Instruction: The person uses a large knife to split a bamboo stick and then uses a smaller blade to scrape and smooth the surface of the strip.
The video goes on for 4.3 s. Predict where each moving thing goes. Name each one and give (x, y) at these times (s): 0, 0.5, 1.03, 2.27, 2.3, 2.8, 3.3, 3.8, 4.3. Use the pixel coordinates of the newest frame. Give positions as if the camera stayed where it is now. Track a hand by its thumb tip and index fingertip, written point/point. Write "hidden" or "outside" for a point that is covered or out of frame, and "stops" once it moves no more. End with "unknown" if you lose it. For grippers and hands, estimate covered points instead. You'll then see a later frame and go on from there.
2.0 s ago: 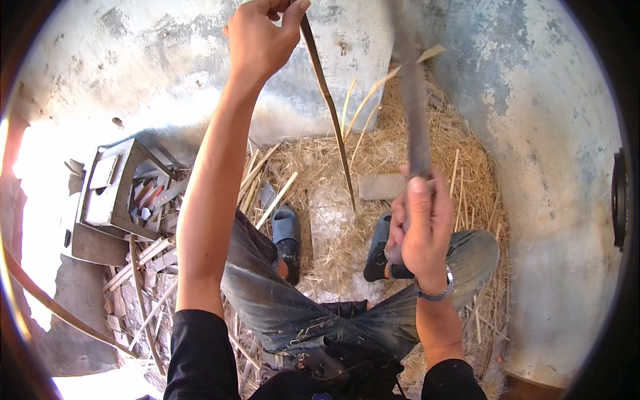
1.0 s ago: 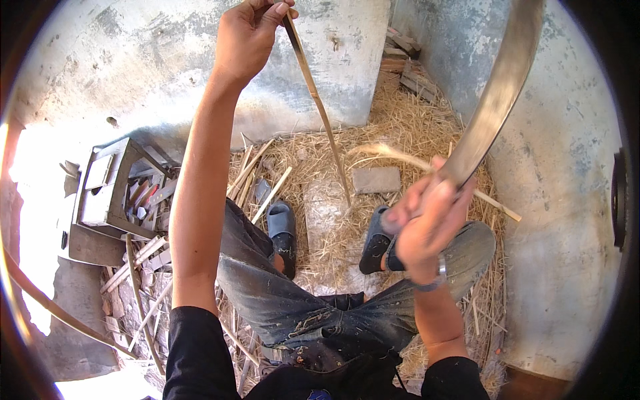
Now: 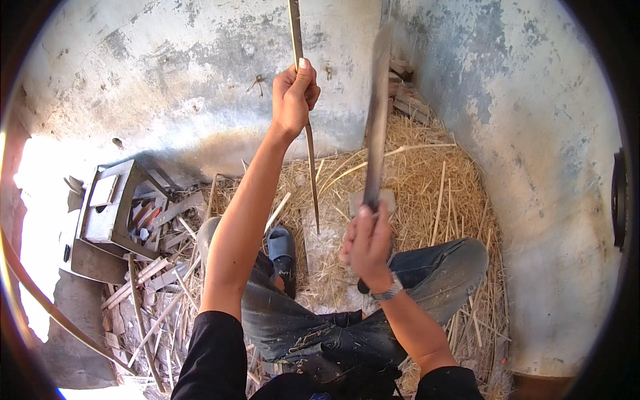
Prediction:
large machete knife: (376, 150) (369, 149) (347, 186) (340, 185) (343, 171) (341, 216) (348, 196) (374, 139) (343, 198)
long bamboo strip: (305, 112) (290, 119) (295, 120) (285, 127) (286, 128) (269, 125) (279, 105) stops
left hand: (304, 58)/(307, 86) (265, 55)/(277, 91) (277, 61)/(284, 96) (266, 60)/(276, 94) (266, 60)/(276, 93) (237, 65)/(253, 93) (248, 49)/(261, 77) (238, 53)/(251, 78) (241, 50)/(254, 73)
right hand: (357, 211)/(354, 220) (371, 200)/(361, 210) (356, 217)/(351, 229) (341, 210)/(341, 223) (341, 204)/(341, 216) (343, 229)/(344, 242) (340, 219)/(337, 225) (347, 189)/(345, 197) (343, 222)/(349, 226)

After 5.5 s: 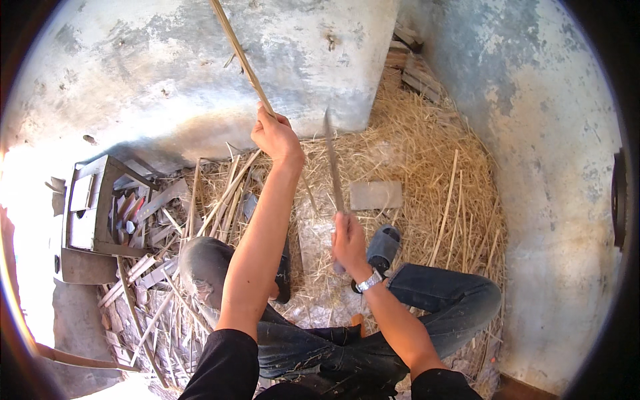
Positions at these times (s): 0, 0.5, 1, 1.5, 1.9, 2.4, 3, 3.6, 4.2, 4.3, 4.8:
large machete knife: (336, 185) (328, 226) (327, 247) (319, 233) (361, 168) (336, 200) (351, 206) (400, 208) (324, 205) (338, 161) (321, 228)
long bamboo strip: (268, 110) (264, 109) (241, 117) (256, 127) (270, 126) (227, 142) (252, 136) (263, 130) (254, 141) (259, 140) (250, 138)
left hand: (256, 104)/(277, 124) (248, 101)/(270, 117) (224, 118)/(251, 128) (247, 126)/(266, 144) (255, 128)/(280, 149) (217, 146)/(243, 161) (248, 140)/(262, 150) (259, 128)/(283, 147) (247, 149)/(273, 159) (251, 149)/(278, 160) (244, 149)/(268, 160)
right hand: (338, 217)/(337, 227) (330, 244)/(332, 253) (329, 257)/(327, 269) (322, 255)/(324, 269) (342, 232)/(338, 231) (320, 249)/(322, 250) (343, 243)/(346, 240) (382, 233)/(388, 231) (321, 232)/(322, 236) (331, 211)/(330, 214) (324, 255)/(328, 259)

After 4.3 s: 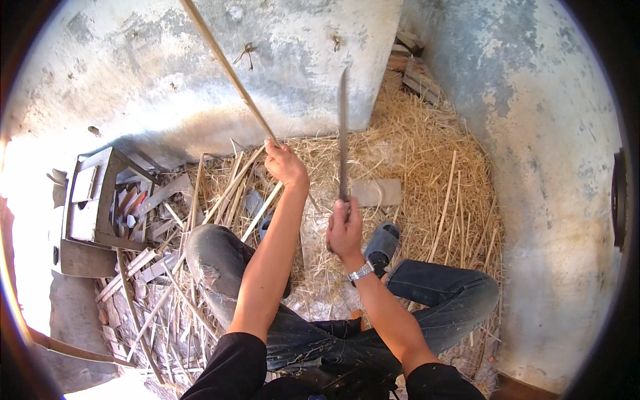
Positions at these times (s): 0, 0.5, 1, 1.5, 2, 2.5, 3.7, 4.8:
large machete knife: (343, 155) (325, 221) (329, 239) (329, 241) (325, 241) (337, 215) (336, 247) (405, 151)
long bamboo strip: (268, 132) (259, 130) (255, 130) (268, 128) (267, 130) (255, 135) (261, 125) (261, 116)
left hand: (260, 140)/(285, 152) (253, 140)/(276, 152) (251, 143)/(271, 150) (264, 139)/(284, 152) (260, 139)/(282, 152) (249, 146)/(272, 155) (220, 155)/(288, 138) (258, 120)/(277, 139)
right hand: (336, 203)/(335, 206) (327, 247)/(330, 252) (330, 259)/(335, 261) (328, 259)/(331, 264) (323, 259)/(330, 262) (330, 248)/(329, 256) (332, 257)/(332, 268) (376, 219)/(355, 218)

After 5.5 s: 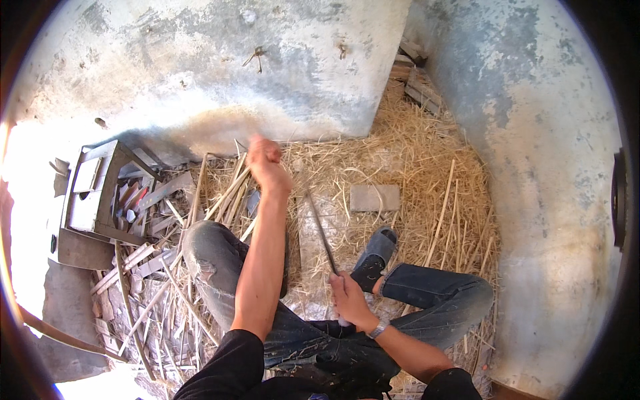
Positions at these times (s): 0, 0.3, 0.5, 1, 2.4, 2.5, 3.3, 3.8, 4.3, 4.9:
large machete knife: (328, 250) (352, 214) (380, 168) (362, 180) (332, 241) (342, 252) (373, 208) (351, 223) (353, 216) (361, 227)
long bamboo strip: (256, 133) (255, 118) (277, 120) (254, 119) (279, 122) (271, 122) (268, 133) (264, 132) (263, 139) (189, 187)
left hand: (251, 134)/(270, 151) (257, 123)/(272, 144) (276, 128)/(289, 148) (253, 127)/(271, 145) (272, 134)/(293, 152) (270, 131)/(290, 150) (268, 143)/(288, 165) (268, 143)/(286, 161) (265, 145)/(285, 162) (101, 210)/(148, 200)
right hand: (338, 277)/(337, 279) (354, 257)/(347, 262) (356, 251)/(344, 245) (344, 243)/(335, 244) (335, 258)/(335, 265) (340, 261)/(336, 273) (365, 236)/(356, 246) (348, 242)/(339, 253) (349, 246)/(346, 256) (353, 241)/(348, 252)

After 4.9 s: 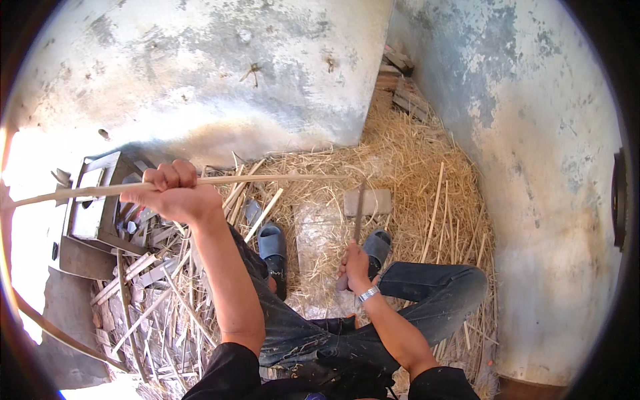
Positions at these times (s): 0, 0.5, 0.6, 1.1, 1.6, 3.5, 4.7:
large machete knife: (357, 228) (451, 207) (459, 209) (458, 216) (460, 209) (384, 207) (431, 177)
long bamboo strip: (200, 181) (281, 278) (289, 290) (324, 254) (331, 263) (347, 235) (357, 232)
left hand: (119, 198)/(163, 192) (163, 317)/(210, 314) (180, 331)/(228, 330) (233, 307)/(240, 305) (236, 289)/(237, 280) (262, 289)/(261, 277) (291, 284)/(287, 274)
right hand: (350, 241)/(346, 252) (402, 238)/(408, 232) (404, 241)/(417, 235) (422, 233)/(432, 227) (435, 227)/(436, 228) (411, 241)/(413, 242) (429, 207)/(432, 214)

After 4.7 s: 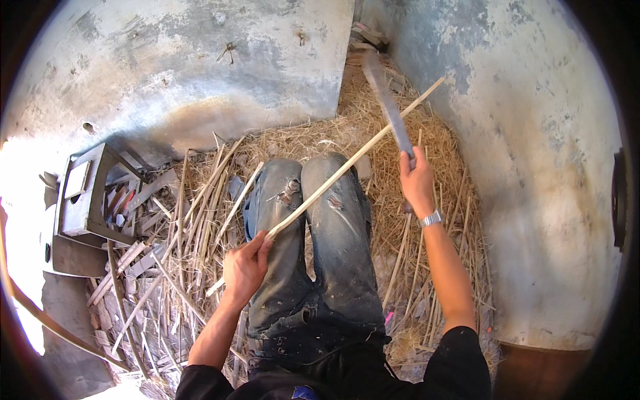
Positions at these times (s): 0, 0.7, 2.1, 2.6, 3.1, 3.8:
large machete knife: (397, 128) (325, 176) (363, 151) (376, 147) (340, 164) (316, 174)
long bamboo strip: (328, 184) (333, 172) (345, 160) (340, 168) (334, 169) (334, 165)
left hand: (269, 242)/(264, 233) (279, 234)/(273, 227) (308, 211)/(301, 202) (271, 239)/(271, 227) (280, 245)/(278, 257) (281, 242)/(289, 254)
right hand: (398, 157)/(403, 164) (355, 203)/(362, 205) (373, 186)/(382, 193) (389, 178)/(394, 181) (369, 196)/(375, 199) (355, 208)/(363, 207)

